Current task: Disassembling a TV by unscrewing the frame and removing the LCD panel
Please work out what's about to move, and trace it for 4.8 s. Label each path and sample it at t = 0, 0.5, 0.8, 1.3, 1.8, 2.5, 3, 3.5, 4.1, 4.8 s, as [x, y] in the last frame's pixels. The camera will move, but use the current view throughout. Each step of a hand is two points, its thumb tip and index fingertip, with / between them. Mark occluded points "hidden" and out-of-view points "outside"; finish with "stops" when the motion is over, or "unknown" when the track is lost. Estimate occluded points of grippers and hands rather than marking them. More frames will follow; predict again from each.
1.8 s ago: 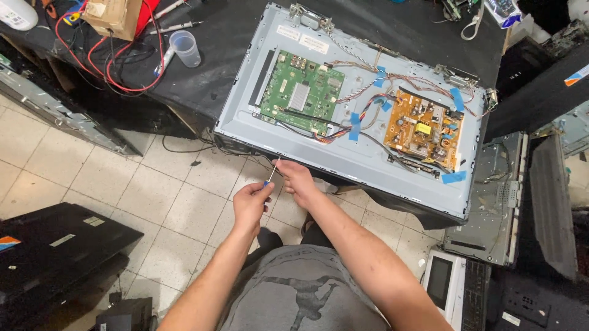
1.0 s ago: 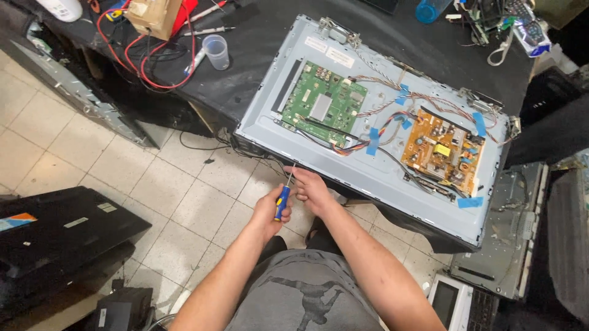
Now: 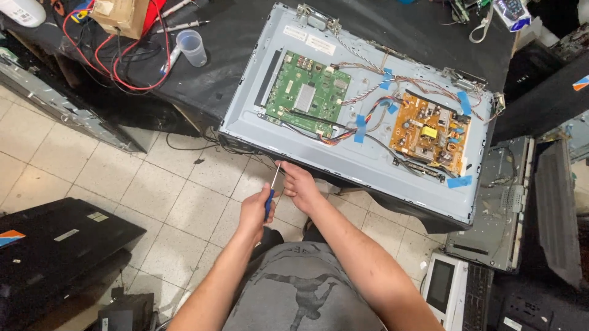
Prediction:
blue and yellow screwdriver: [271, 192] [274, 186] [275, 186] [274, 186] [273, 189] [303, 205] [313, 198] [314, 199] [322, 201] [314, 200]
left hand: [266, 183]/[278, 195] [269, 177]/[280, 189] [269, 177]/[280, 188] [284, 180]/[278, 188] [269, 176]/[282, 191] [303, 198]/[308, 209] [314, 199]/[316, 203] [320, 199]/[312, 196] [320, 189]/[332, 202] [325, 198]/[315, 204]
right hand: [282, 163]/[276, 162] [280, 163]/[276, 160] [280, 164]/[276, 160] [274, 163]/[276, 169] [273, 162]/[278, 169] [322, 184]/[318, 186] [324, 176]/[320, 175] [325, 179]/[319, 176] [325, 181]/[317, 181] [317, 180]/[321, 188]

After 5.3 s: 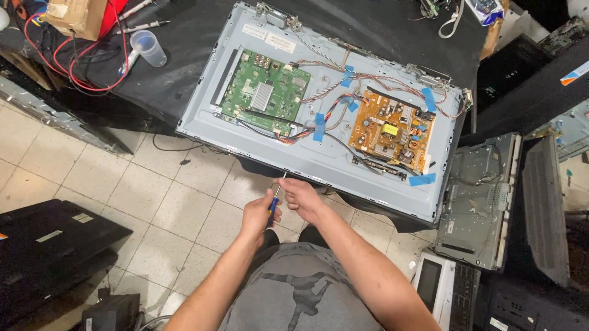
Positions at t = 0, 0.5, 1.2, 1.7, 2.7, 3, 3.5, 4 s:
blue and yellow screwdriver: [275, 200] [278, 202] [308, 213] [324, 213] [320, 218] stops
left hand: [269, 189]/[279, 203] [273, 193]/[285, 206] [308, 208]/[311, 219] [324, 209]/[327, 217] [323, 204]/[326, 212] [319, 208]/[325, 221] stops
right hand: [277, 179]/[279, 184] [284, 171]/[286, 182] [323, 193]/[316, 191] [330, 192]/[323, 191] [323, 192]/[318, 195] [323, 191]/[320, 198] [324, 198]/[327, 204] [323, 195]/[327, 201]

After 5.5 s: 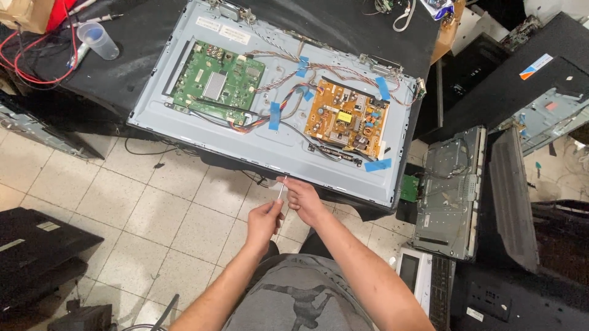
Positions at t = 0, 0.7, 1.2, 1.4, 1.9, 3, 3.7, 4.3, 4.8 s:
blue and yellow screwdriver: [277, 203] [279, 209] [283, 219] [295, 219] [316, 216] stops
left hand: [279, 202]/[284, 210] [282, 196]/[284, 207] [286, 218]/[284, 229] [302, 218]/[299, 228] [324, 216]/[324, 221] [332, 218]/[325, 222] [329, 218]/[322, 220] [324, 219]/[319, 217] [324, 218]/[320, 216]
right hand: [282, 181]/[278, 179] [276, 182]/[282, 189] [297, 187]/[293, 190] [317, 200]/[315, 203] [327, 193]/[321, 192] stops

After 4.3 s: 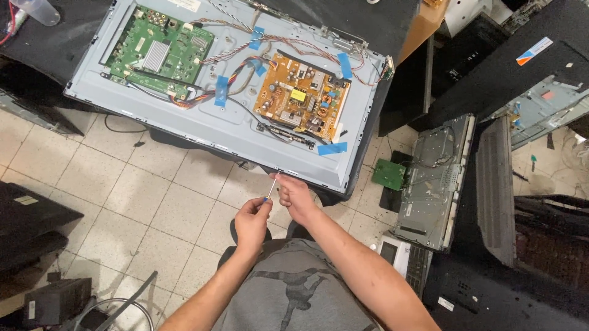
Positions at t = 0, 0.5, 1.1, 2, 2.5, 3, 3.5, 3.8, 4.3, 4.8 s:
right hand: [275, 176]/[271, 174] [276, 176]/[271, 175] [277, 177]/[272, 175] [271, 178]/[273, 185] [269, 178]/[276, 187] [267, 180]/[277, 190] [270, 177]/[277, 184] [270, 176]/[277, 183] [272, 176]/[268, 178] [267, 175]/[278, 187]

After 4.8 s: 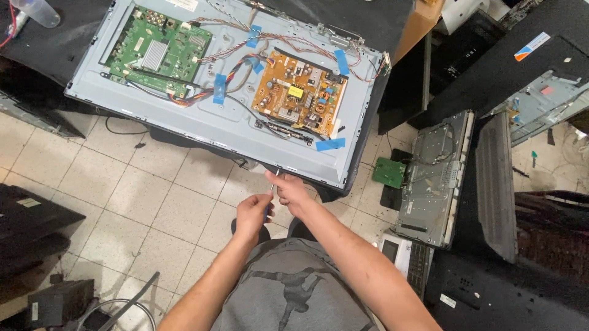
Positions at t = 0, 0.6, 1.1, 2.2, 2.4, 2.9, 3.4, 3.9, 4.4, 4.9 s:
blue and yellow screwdriver: [270, 197] [278, 212] [310, 210] [311, 210] [311, 211] [314, 212] [313, 211] [314, 211] [303, 232] [219, 162]
left hand: [271, 191]/[271, 200] [279, 208]/[282, 216] [313, 209]/[314, 215] [313, 204]/[312, 212] [305, 196]/[319, 211] [315, 199]/[322, 213] [326, 207]/[317, 213] [324, 211]/[316, 214] [310, 222]/[307, 227] [227, 152]/[223, 152]
right hand: [265, 172]/[277, 183] [296, 186]/[293, 187] [321, 189]/[316, 188] [319, 193]/[312, 190] [315, 191]/[312, 194] [313, 193]/[317, 199] [315, 192]/[318, 198] [313, 190]/[318, 198] [336, 190]/[330, 191] [355, 163]/[359, 165]

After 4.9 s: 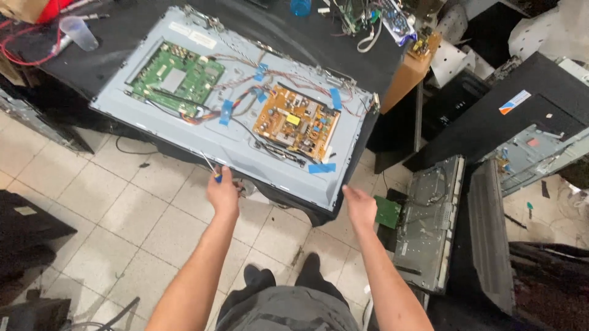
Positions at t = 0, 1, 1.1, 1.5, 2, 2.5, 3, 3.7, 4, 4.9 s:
blue and yellow screwdriver: [217, 176] [208, 172] [194, 170] [153, 137] [105, 230] [77, 153] [67, 217] [69, 204] [76, 206] [68, 202]
opened TV with exposed circuit boards: [234, 98] [236, 107] [234, 107] [234, 121] [222, 124] [219, 101] [213, 101] stops
left hand: [226, 167]/[222, 168] [217, 165]/[196, 162] [204, 163]/[187, 157] [161, 135]/[162, 130] [123, 224]/[116, 241] [94, 146]/[86, 165] [71, 215]/[73, 213] [73, 205]/[73, 200] [69, 194]/[89, 204] [71, 199]/[79, 204]
right hand: [345, 188]/[349, 191] [355, 97]/[365, 111] [357, 117]/[369, 129] [325, 210]/[329, 229] [300, 229]/[301, 249] [248, 219]/[249, 228] [96, 192]/[109, 196] [77, 181]/[82, 181] [79, 183]/[81, 183] [74, 187]/[82, 193]

